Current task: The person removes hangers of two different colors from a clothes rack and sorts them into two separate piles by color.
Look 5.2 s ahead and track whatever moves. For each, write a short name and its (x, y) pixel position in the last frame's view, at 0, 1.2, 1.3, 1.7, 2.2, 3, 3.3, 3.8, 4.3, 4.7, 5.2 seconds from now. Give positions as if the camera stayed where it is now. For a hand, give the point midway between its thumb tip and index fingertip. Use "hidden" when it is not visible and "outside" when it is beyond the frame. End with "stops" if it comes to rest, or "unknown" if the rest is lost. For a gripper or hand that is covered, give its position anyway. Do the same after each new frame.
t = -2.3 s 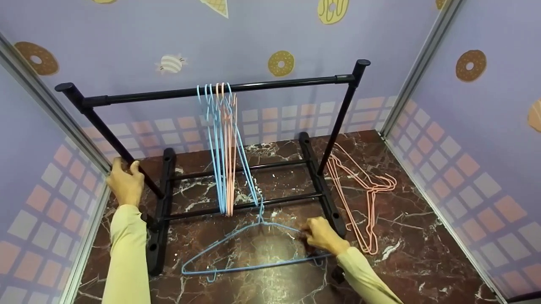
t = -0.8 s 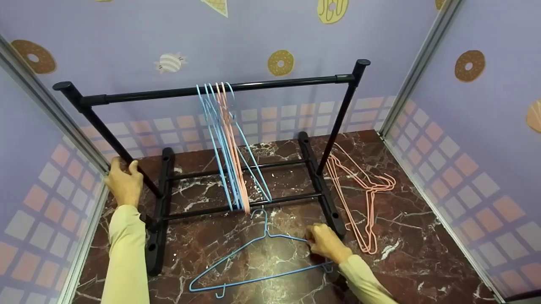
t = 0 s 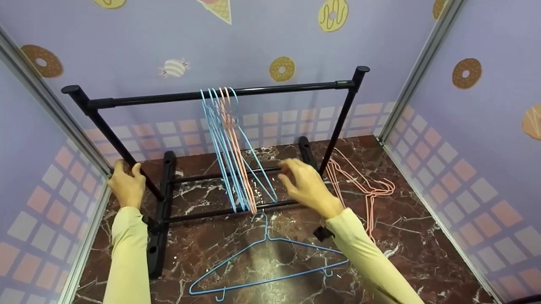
light blue hanger: (249, 157) (253, 151) (254, 150) (254, 148) (260, 141) (272, 138) (271, 149) (266, 152) (265, 162) (272, 151) (276, 161)
right hand: (277, 169) (267, 158) (268, 158) (271, 155) (277, 157) (284, 168) (285, 177) (280, 185) (279, 184) (280, 170) (287, 180)

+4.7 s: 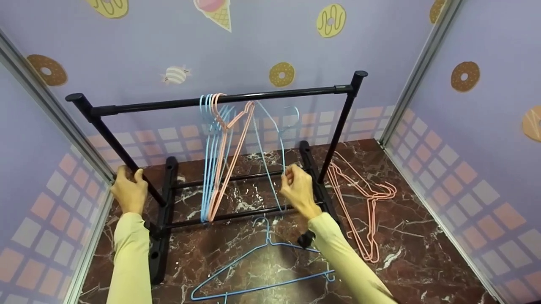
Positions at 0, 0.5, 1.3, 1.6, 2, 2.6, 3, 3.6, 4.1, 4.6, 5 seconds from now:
light blue hanger: (272, 155) (276, 166) (273, 202) (268, 219) (265, 250) (267, 263) (267, 263) stops
right hand: (281, 174) (287, 185) (305, 208) (304, 218) (303, 238) (303, 252) (304, 252) (305, 249) (297, 236) (267, 189) (240, 168)

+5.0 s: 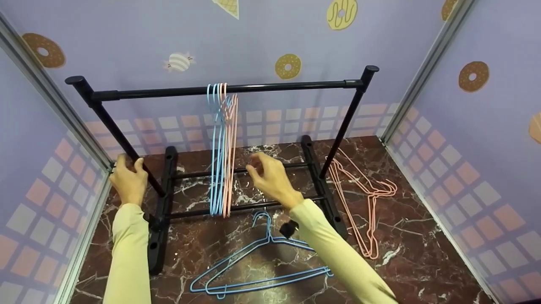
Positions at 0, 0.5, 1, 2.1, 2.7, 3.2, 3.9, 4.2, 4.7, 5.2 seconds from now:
pink hanger: (230, 150) (230, 150) (233, 152) (251, 144) (273, 180) (286, 199) (326, 192) (345, 196) (372, 194) (366, 195)
right hand: (246, 160) (230, 157) (233, 162) (266, 172) (292, 199) (308, 216) (345, 219) (355, 220) (372, 224) (371, 216)

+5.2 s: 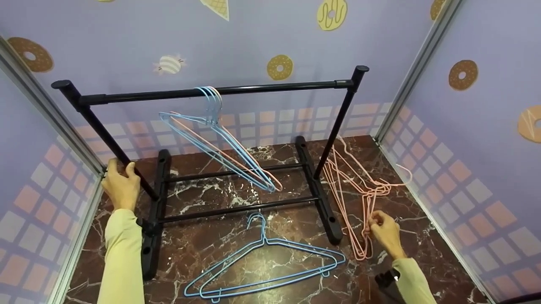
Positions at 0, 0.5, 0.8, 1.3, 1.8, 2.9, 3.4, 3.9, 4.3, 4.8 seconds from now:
pink hanger: (222, 147) (222, 147) (222, 147) (222, 147) (222, 147) (221, 145) (231, 131) (265, 153) (292, 176) (311, 190)
right hand: (366, 216) (364, 220) (363, 223) (350, 204) (291, 167) (248, 157) (262, 152) (290, 171) (312, 193) (330, 209)

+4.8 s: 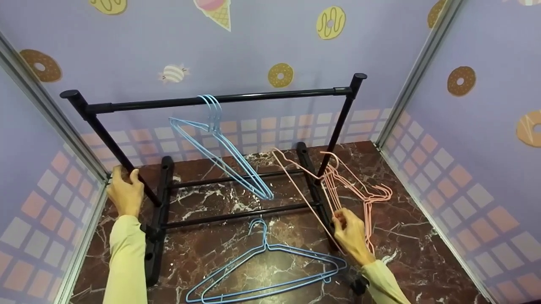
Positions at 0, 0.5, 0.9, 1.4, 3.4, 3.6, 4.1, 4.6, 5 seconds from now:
pink hanger: (312, 195) (341, 198) (368, 198) (363, 195) (349, 203) stops
right hand: (331, 214) (350, 223) (365, 228) (363, 219) (349, 207) (321, 191) (259, 160) (243, 159) (242, 160)

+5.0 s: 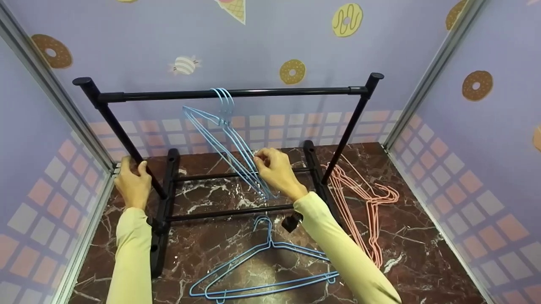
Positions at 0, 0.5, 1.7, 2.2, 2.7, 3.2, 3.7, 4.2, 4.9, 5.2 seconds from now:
light blue hanger: (233, 147) (234, 144) (268, 182) (272, 225) (272, 260) (273, 264) stops
right hand: (252, 156) (253, 155) (294, 188) (304, 215) (304, 246) (306, 248) (304, 245) (291, 221) (255, 178) (237, 166)

